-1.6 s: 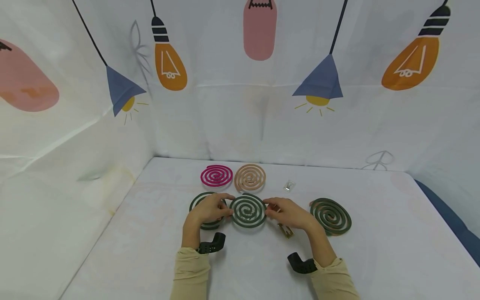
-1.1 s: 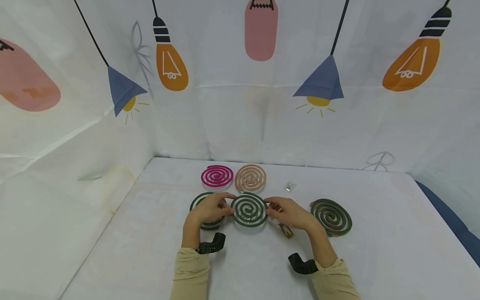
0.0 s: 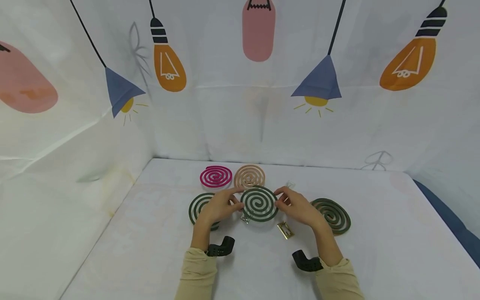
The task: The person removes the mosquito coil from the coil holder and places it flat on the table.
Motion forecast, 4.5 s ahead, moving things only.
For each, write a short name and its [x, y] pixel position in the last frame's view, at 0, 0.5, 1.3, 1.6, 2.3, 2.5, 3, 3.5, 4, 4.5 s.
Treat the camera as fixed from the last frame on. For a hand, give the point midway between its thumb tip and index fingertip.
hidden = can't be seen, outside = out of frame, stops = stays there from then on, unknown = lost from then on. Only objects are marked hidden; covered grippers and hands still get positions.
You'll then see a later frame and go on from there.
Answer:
green mosquito coil: [259, 203] [261, 202] [262, 201] [264, 202] [268, 203] [271, 203] [273, 203] [279, 202] [284, 201] [287, 202]
left hand: [245, 199] [246, 198] [248, 198] [249, 199] [254, 200] [256, 200] [259, 200] [263, 199] [268, 199] [273, 201]
right hand: [276, 202] [278, 201] [279, 199] [280, 200] [284, 199] [287, 199] [290, 198] [295, 198] [302, 197] [305, 197]

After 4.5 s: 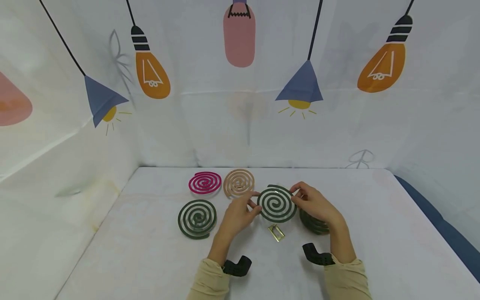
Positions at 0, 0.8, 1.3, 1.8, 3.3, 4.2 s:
green mosquito coil: [276, 203] [280, 204] [282, 204] [285, 205] [291, 204] [291, 203]
left hand: [262, 203] [267, 204] [269, 205] [272, 205] [278, 204] [278, 204]
right hand: [293, 197] [297, 197] [300, 198] [303, 198] [309, 197] [309, 197]

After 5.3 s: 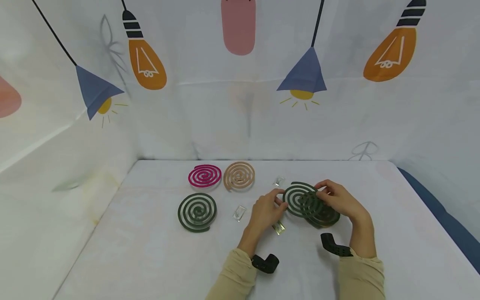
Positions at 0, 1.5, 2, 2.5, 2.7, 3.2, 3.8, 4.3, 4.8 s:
green mosquito coil: [301, 199] [315, 205] [317, 207] stops
left hand: [287, 200] [302, 205] [303, 209] [304, 209] [304, 209] [304, 208] [301, 204] [292, 196] [290, 195]
right hand: [318, 192] [332, 199] [331, 199] [332, 200] [332, 200] [334, 194] [328, 186] [321, 185] [316, 184]

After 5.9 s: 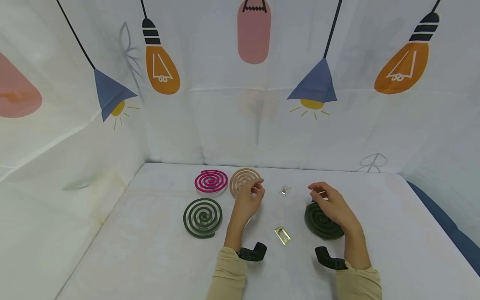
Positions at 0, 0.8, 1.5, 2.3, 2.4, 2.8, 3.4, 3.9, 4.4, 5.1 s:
tan mosquito coil: [245, 182] [245, 182] [245, 182] [245, 183] [245, 182] [245, 182] [246, 181] [248, 183] [253, 186] [259, 189]
left hand: [264, 187] [241, 181] [239, 184] [233, 181] [233, 181] [232, 181] [232, 181] [233, 182] [237, 183] [243, 184]
right hand: [314, 192] [282, 193] [264, 180] [260, 183] [260, 183] [261, 182] [262, 182] [264, 183] [269, 186] [274, 186]

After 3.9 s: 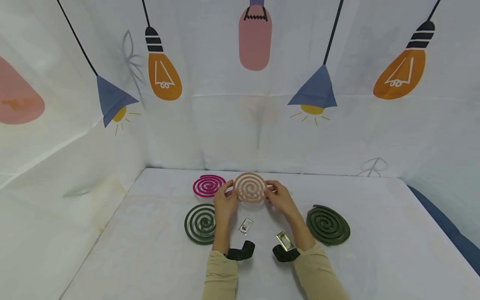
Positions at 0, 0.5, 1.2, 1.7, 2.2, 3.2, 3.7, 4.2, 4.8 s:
tan mosquito coil: [250, 187] [255, 191] [260, 193] [268, 194] [272, 194] [282, 195] [287, 196] [292, 198] [299, 201]
left hand: [234, 187] [239, 188] [244, 189] [251, 190] [256, 190] [266, 191] [271, 192] [276, 195] [283, 197]
right hand: [266, 188] [270, 190] [276, 191] [283, 189] [288, 190] [299, 190] [304, 190] [310, 191] [317, 192]

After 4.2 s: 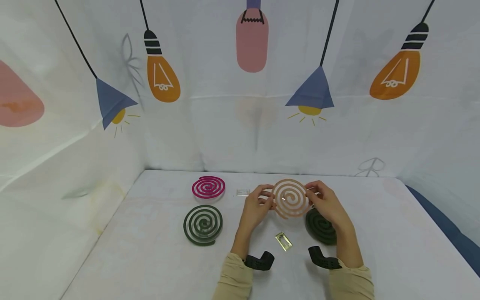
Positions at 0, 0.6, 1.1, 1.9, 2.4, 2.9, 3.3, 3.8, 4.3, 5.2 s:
tan mosquito coil: [289, 198] [297, 201] [302, 204] [309, 208] [313, 211] [316, 212] [319, 213] [320, 216] [322, 218] [325, 222]
left hand: [275, 195] [281, 197] [286, 200] [294, 204] [297, 206] [300, 209] [303, 210] [305, 213] [306, 215] [309, 221]
right hand: [308, 191] [315, 192] [320, 194] [325, 198] [328, 201] [331, 203] [334, 204] [335, 207] [337, 208] [340, 211]

